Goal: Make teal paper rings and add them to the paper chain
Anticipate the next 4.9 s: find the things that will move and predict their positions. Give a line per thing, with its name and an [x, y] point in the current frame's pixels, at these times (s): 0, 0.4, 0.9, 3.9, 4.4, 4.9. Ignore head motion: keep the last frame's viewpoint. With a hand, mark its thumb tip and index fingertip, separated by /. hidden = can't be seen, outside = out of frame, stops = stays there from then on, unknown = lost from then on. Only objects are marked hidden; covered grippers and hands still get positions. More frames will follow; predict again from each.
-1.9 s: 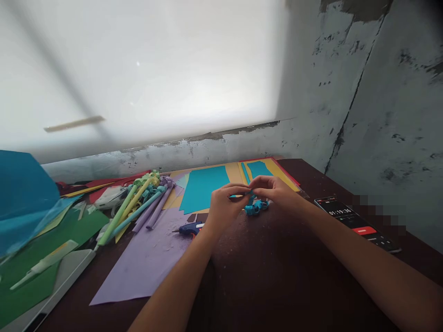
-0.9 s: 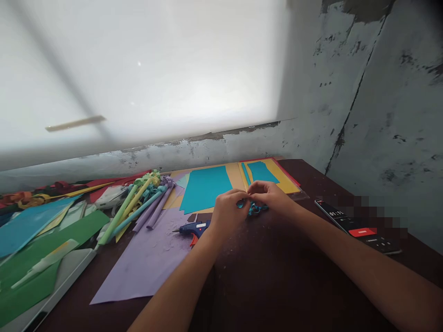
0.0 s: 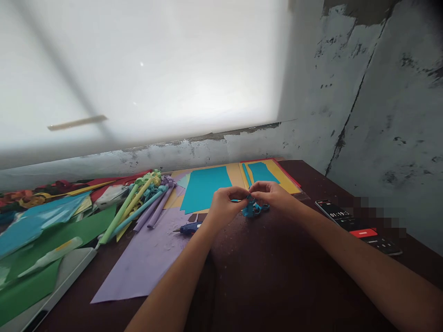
blue hot glue gun: [190, 229] [190, 229] [190, 229] hidden hidden [202, 229]
left hand: [250, 200]/[252, 197] [248, 198]/[250, 194] [246, 198]/[248, 194] [249, 199]/[253, 189] stops

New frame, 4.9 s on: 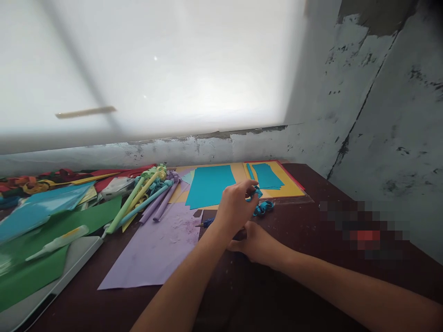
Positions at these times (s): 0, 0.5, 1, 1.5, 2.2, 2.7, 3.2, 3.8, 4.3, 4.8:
blue hot glue gun: [210, 224] [271, 227] [272, 180] [271, 189] [270, 190] [271, 190] [274, 193] stops
small teal paper ring piece: [258, 192] [239, 188] [240, 188] [242, 188] [242, 190] [242, 191] [244, 194] stops
left hand: [254, 195]/[260, 186] [238, 186]/[238, 179] [239, 186]/[238, 178] [241, 187]/[240, 178] [240, 187]/[239, 178] [240, 191]/[240, 180] [241, 195]/[245, 183] stops
right hand: [228, 247]/[230, 239] [270, 246]/[265, 226] [266, 193]/[265, 188] [265, 203]/[266, 200] [265, 204]/[265, 199] [266, 205]/[263, 194] [266, 202]/[263, 200] [267, 199]/[264, 200] [267, 198]/[265, 199] [267, 201]/[265, 205]

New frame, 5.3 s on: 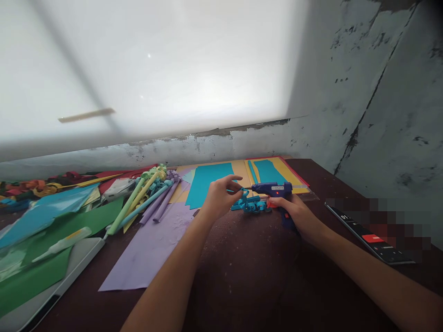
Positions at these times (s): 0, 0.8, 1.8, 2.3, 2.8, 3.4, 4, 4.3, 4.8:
blue hot glue gun: [278, 192] [259, 228] [193, 237] stops
small teal paper ring piece: [245, 193] [239, 189] [240, 190] [252, 189] [254, 191] stops
left hand: [242, 192]/[244, 181] [235, 188]/[237, 178] [236, 190]/[239, 180] [250, 191]/[250, 187] [253, 191]/[253, 188] [250, 189]/[251, 193] [251, 190]/[257, 188] [251, 189]/[256, 188] [252, 189]/[255, 185]
right hand: [268, 198]/[264, 199] [258, 235]/[255, 241] [230, 219]/[238, 227] [255, 190]/[254, 189] [256, 191]/[255, 190] [257, 190]/[257, 190] stops

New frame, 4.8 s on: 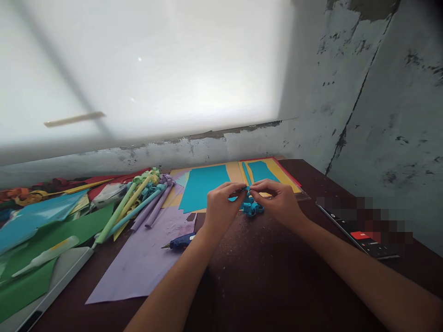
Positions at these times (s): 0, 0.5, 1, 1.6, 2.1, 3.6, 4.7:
left hand: [245, 191]/[248, 187] [244, 193]/[249, 191] [243, 185]/[243, 190] [244, 186]/[244, 189] outside [225, 178]/[226, 186] [242, 194]/[247, 200]
right hand: [251, 193]/[251, 191] [251, 195]/[250, 194] [253, 192]/[251, 191] [253, 192]/[253, 191] [256, 185]/[256, 184] [251, 192]/[252, 190] [249, 198]/[247, 193]

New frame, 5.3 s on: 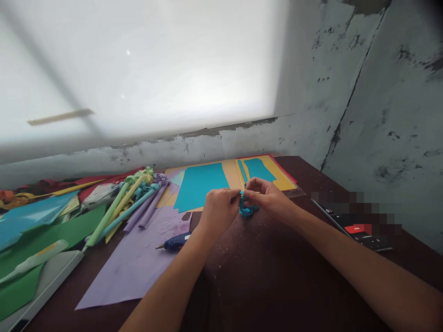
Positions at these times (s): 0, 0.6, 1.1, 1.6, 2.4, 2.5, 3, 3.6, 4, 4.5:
left hand: [238, 196]/[244, 202] [239, 195]/[241, 202] [238, 195]/[241, 201] [237, 192]/[241, 195] [244, 185]/[242, 187] [242, 182]/[241, 187] [244, 184]/[237, 197] [245, 188]/[243, 195] [244, 185]/[242, 194] [243, 184]/[244, 191]

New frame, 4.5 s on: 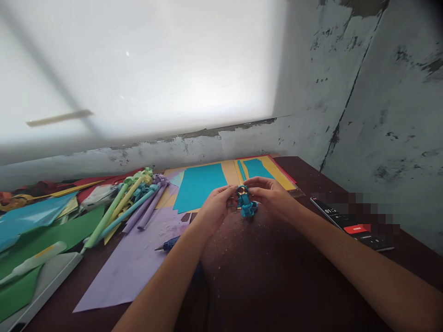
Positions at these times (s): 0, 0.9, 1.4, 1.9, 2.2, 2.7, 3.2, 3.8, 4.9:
left hand: [242, 185]/[243, 191] [239, 193]/[246, 185] [240, 192]/[244, 184] [243, 192]/[243, 194] [241, 191]/[244, 190] [242, 193]/[244, 197] [237, 188]/[238, 189] [241, 196]/[244, 195] [238, 194]/[241, 199]

